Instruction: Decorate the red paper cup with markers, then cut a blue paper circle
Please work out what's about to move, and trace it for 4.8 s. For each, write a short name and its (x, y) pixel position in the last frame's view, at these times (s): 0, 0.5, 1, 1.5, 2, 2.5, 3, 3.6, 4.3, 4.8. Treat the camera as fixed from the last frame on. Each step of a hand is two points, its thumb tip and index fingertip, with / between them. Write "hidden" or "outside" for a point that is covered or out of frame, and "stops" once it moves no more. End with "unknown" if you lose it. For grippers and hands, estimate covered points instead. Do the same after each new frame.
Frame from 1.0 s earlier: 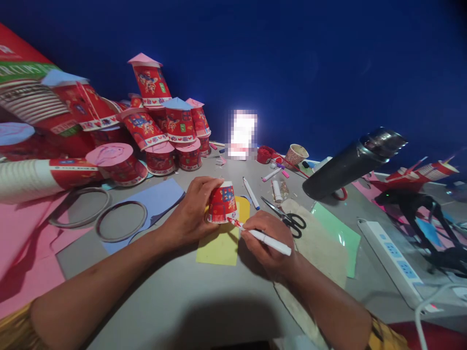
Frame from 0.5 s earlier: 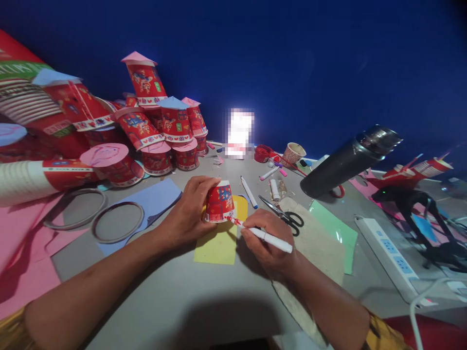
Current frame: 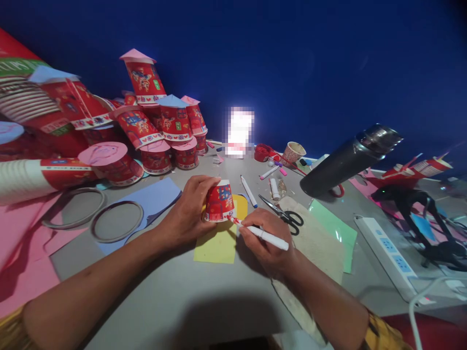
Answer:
white marker with red tip: (259, 233) (261, 234) (261, 232) (258, 233) (271, 230) stops
right hand: (243, 227)/(241, 230) (243, 228)/(241, 231) (244, 226)/(242, 229) (241, 229)/(238, 232) (251, 223)/(248, 225) (252, 225)/(249, 226) (249, 224)/(246, 227) stops

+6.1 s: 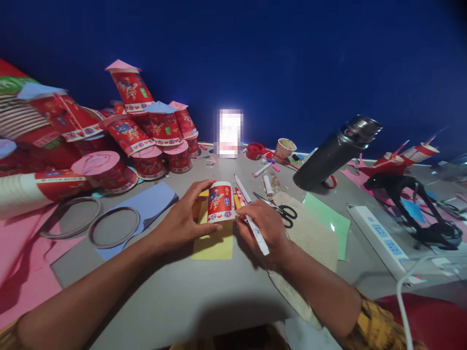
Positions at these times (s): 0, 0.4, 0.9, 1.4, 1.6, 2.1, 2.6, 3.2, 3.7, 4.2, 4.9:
white marker with red tip: (252, 226) (253, 236) (249, 236) (251, 232) (250, 232) (261, 219) (255, 225) stops
left hand: (222, 224)/(216, 183) (214, 215)/(214, 182) (217, 216)/(216, 186) (218, 217)/(217, 186) (219, 218)/(217, 186) (208, 212)/(212, 179) (215, 214)/(210, 180) stops
right hand: (241, 217)/(233, 213) (240, 233)/(228, 227) (233, 232)/(225, 230) (236, 228)/(230, 229) (234, 228)/(229, 229) (248, 214)/(244, 217) (239, 222)/(234, 222) stops

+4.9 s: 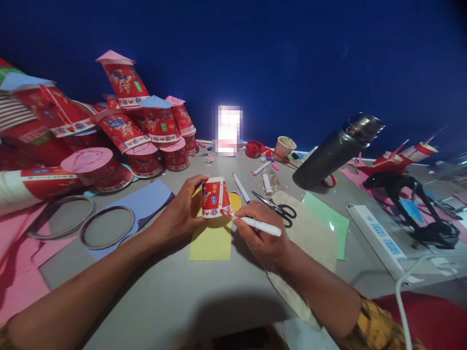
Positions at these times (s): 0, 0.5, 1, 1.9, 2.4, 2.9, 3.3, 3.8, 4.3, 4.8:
white marker with red tip: (252, 223) (253, 221) (251, 212) (258, 224) (249, 230) stops
right hand: (236, 219)/(232, 222) (237, 217)/(234, 222) (240, 212)/(237, 206) (239, 223)/(231, 214) (231, 227)/(227, 227) (233, 226)/(229, 228) stops

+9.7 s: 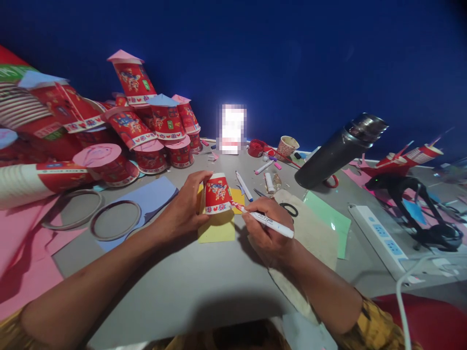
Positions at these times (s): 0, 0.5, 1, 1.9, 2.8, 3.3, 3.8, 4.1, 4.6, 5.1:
white marker with red tip: (263, 219) (255, 226) (253, 224) (257, 221) (256, 221) (256, 222) (255, 222) (259, 220) (261, 220) (253, 209)
left hand: (212, 210)/(213, 175) (215, 210)/(212, 175) (218, 211)/(212, 176) (218, 211)/(212, 176) (217, 211)/(213, 177) (216, 212)/(213, 177) (217, 211)/(214, 177) (217, 212)/(214, 177) (216, 211)/(213, 177) (220, 214)/(209, 176)
right hand: (246, 213)/(243, 215) (240, 220)/(235, 222) (239, 221)/(235, 223) (240, 217)/(238, 220) (240, 217)/(236, 220) (239, 218)/(236, 221) (239, 217)/(236, 221) (241, 215)/(238, 219) (241, 215)/(240, 218) (241, 210)/(240, 201)

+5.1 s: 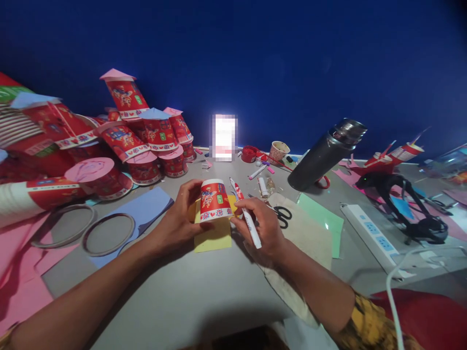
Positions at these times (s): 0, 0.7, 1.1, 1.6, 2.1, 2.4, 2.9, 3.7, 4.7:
red patterned paper cup: (215, 201) (215, 208) (208, 203) (209, 205) (210, 204) (209, 205) (209, 204) (209, 204) (206, 195)
white marker with red tip: (247, 215) (241, 227) (246, 232) (244, 235) (244, 234) (243, 232) (243, 231) (241, 232) (256, 216)
left hand: (215, 222)/(203, 184) (214, 225)/(213, 188) (207, 218)/(210, 184) (207, 219)/(211, 185) (209, 219)/(210, 184) (208, 218)/(210, 184) (209, 218)/(210, 184) (207, 218)/(210, 185) (203, 211)/(201, 179)
right hand: (235, 217)/(233, 208) (231, 222)/(226, 217) (230, 229)/(225, 228) (227, 230)/(223, 232) (227, 229)/(225, 231) (227, 228)/(224, 229) (227, 228)/(225, 229) (225, 230)/(222, 230) (243, 211)/(240, 211)

